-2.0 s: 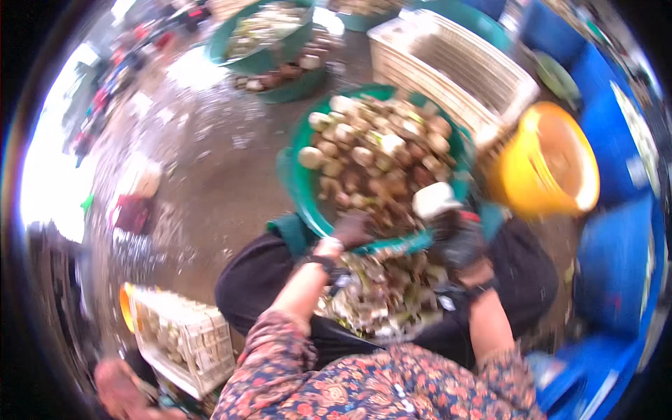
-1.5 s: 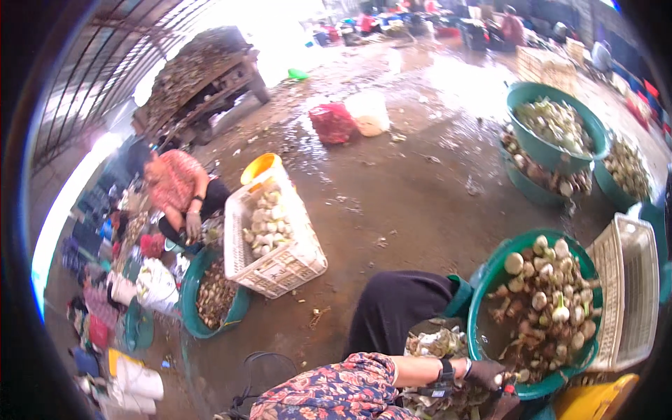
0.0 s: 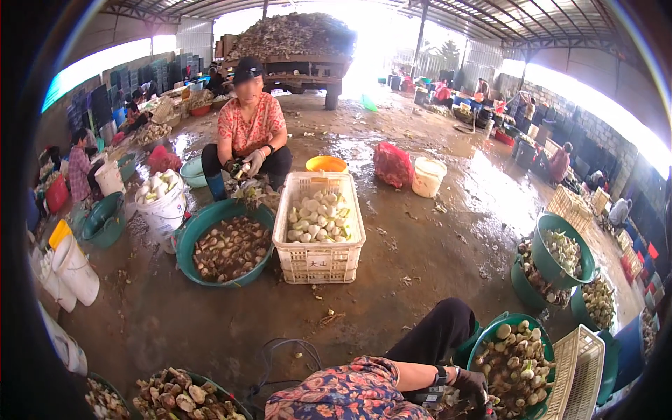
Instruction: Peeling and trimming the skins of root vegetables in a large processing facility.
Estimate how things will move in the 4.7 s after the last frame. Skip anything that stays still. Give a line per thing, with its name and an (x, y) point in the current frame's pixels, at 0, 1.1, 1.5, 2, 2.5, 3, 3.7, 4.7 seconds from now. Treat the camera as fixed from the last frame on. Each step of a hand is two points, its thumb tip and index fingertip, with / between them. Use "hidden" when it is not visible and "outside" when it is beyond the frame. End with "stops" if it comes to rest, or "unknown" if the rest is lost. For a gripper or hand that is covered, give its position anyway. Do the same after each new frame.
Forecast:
small red-handled knife: (489, 411) outside (465, 414) hidden hidden hidden (527, 419) (473, 416)
white garlic bulb: hidden (479, 403) (475, 391) (479, 411) (468, 405) (468, 404) (523, 397) hidden
white garlic bulb: hidden hidden (496, 370) (496, 370) (496, 370) (496, 370) (500, 370) (486, 396)
left hand: (479, 402)/(481, 400) (471, 402)/(472, 402) (479, 386)/(478, 391) (477, 388)/(477, 392) (474, 404)/(470, 404) (473, 395)/(461, 400) (471, 392)/(483, 379) (469, 407)/(470, 405)
right hand: (491, 379)/(489, 374) (482, 394)/(487, 388) (471, 412)/(488, 401) (482, 415)/(481, 408) (457, 407)/(465, 403) (470, 406)/(472, 399) (531, 413)/(528, 407) (478, 409)/(470, 399)

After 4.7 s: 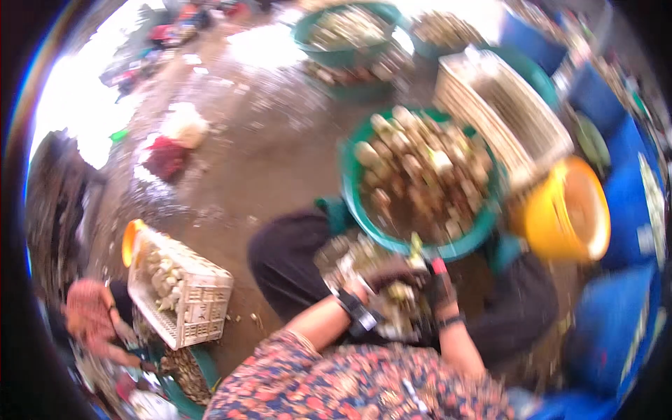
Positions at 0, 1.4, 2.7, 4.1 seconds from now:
white garlic bulb: (417, 261) hidden (424, 277) (428, 237)
left hand: (419, 272)/(421, 263) (421, 267)/(421, 261) (413, 282)/(413, 269) (418, 245)/(418, 237)
right hand: (433, 258)/(415, 255) (431, 263)/(421, 259) (432, 262)/(428, 257) (439, 247)/(428, 247)

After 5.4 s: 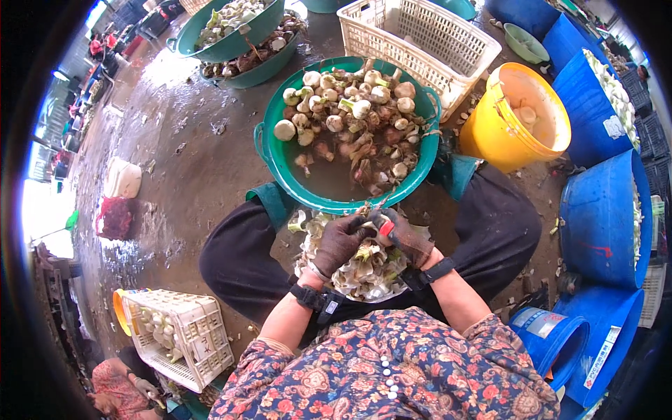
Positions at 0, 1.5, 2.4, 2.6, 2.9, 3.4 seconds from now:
small red-handled knife: (385, 227) (422, 210) (390, 203) (391, 207) (391, 216) (403, 214)
white garlic bulb: (366, 225) (400, 206) hidden hidden hidden hidden
left hand: (372, 233)/(369, 220) (305, 234)/(313, 213) (382, 214)/(372, 189) (378, 218)/(369, 193) (381, 224)/(374, 203) (378, 227)/(371, 203)
right hand: (374, 218)/(367, 218) (418, 198)/(405, 202) (383, 192)/(383, 196) (383, 194)/(379, 200) (382, 204)/(377, 203) (397, 196)/(379, 204)

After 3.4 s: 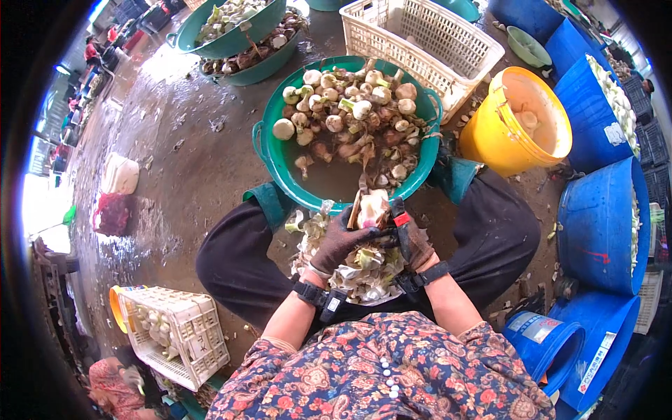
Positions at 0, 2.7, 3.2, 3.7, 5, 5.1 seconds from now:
white garlic bulb: (372, 210) (379, 217) (375, 230) stops
left hand: (377, 231)/(369, 206) (315, 246)/(323, 243) (357, 230)/(362, 232) (361, 235)/(364, 232) (369, 276)/(369, 264) (344, 235)/(337, 222)
right hand: (396, 200)/(377, 207) (396, 211)/(382, 209) (374, 234)/(370, 216) (373, 231)/(375, 211) (387, 201)/(371, 207) (387, 204)/(374, 211)

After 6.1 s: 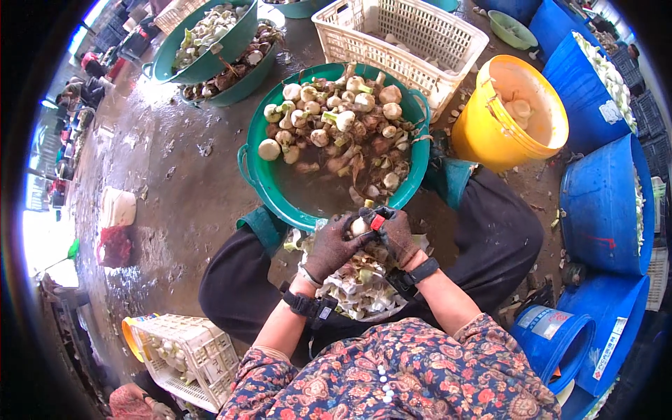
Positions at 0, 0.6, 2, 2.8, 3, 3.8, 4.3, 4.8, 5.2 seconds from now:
small red-handled knife: (376, 222) (388, 234) (395, 224) (374, 218) (388, 222) (384, 250) (395, 236) (383, 237) (387, 237)
small garlic bulb: (359, 226) (369, 241) (373, 229) hidden hidden hidden hidden hidden hidden
purple garlic bulb: (304, 167) (304, 167) (304, 167) (355, 214) (352, 225) (361, 258) (373, 243) (374, 253) (375, 255)
left hand: (369, 234)/(362, 215) (366, 247)/(355, 223) (335, 226)/(315, 212) (365, 228)/(355, 200) (363, 238)/(357, 215) (358, 249)/(359, 239) (371, 253)/(367, 228) (366, 251)/(366, 243) (367, 253)/(367, 238)
right hand: (368, 213)/(365, 214) (376, 223)/(362, 235) (388, 214)/(373, 218) (367, 209)/(370, 213) (373, 210)/(367, 220) (371, 241)/(365, 243) (384, 224)/(370, 228) (373, 227)/(372, 244) (377, 228)/(367, 246)

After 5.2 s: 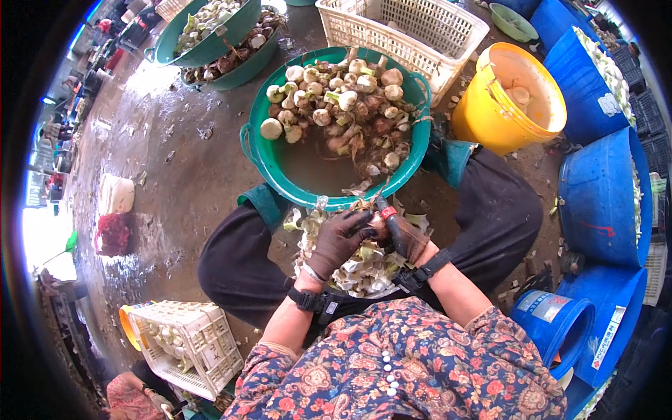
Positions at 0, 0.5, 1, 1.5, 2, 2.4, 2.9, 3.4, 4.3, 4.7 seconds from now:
small red-handled knife: (387, 212) (382, 219) (393, 228) (390, 233) (391, 218) (374, 238) (397, 221) (393, 220) (481, 119) (383, 189)
purple garlic bulb: (377, 225) (376, 232) (363, 225) (356, 224) (315, 211) (343, 219) (364, 212) (367, 215) (449, 81) outside
left hand: (368, 228)/(368, 213) (369, 236)/(365, 231) (350, 216)/(356, 218) (346, 221)/(348, 211) (328, 223)/(328, 215) (336, 212)/(343, 212) (339, 229)/(335, 224) (354, 210)/(357, 206) (342, 147)/(339, 151) (362, 182)/(358, 171)
right hand: (377, 203)/(367, 221) (370, 218)/(370, 230) (375, 221)/(362, 209) (372, 228)/(360, 204) (380, 210)/(365, 219) (359, 237)/(353, 239) (392, 209)/(364, 210) (388, 211)/(365, 212) (458, 106)/(450, 104) (376, 178)/(378, 189)

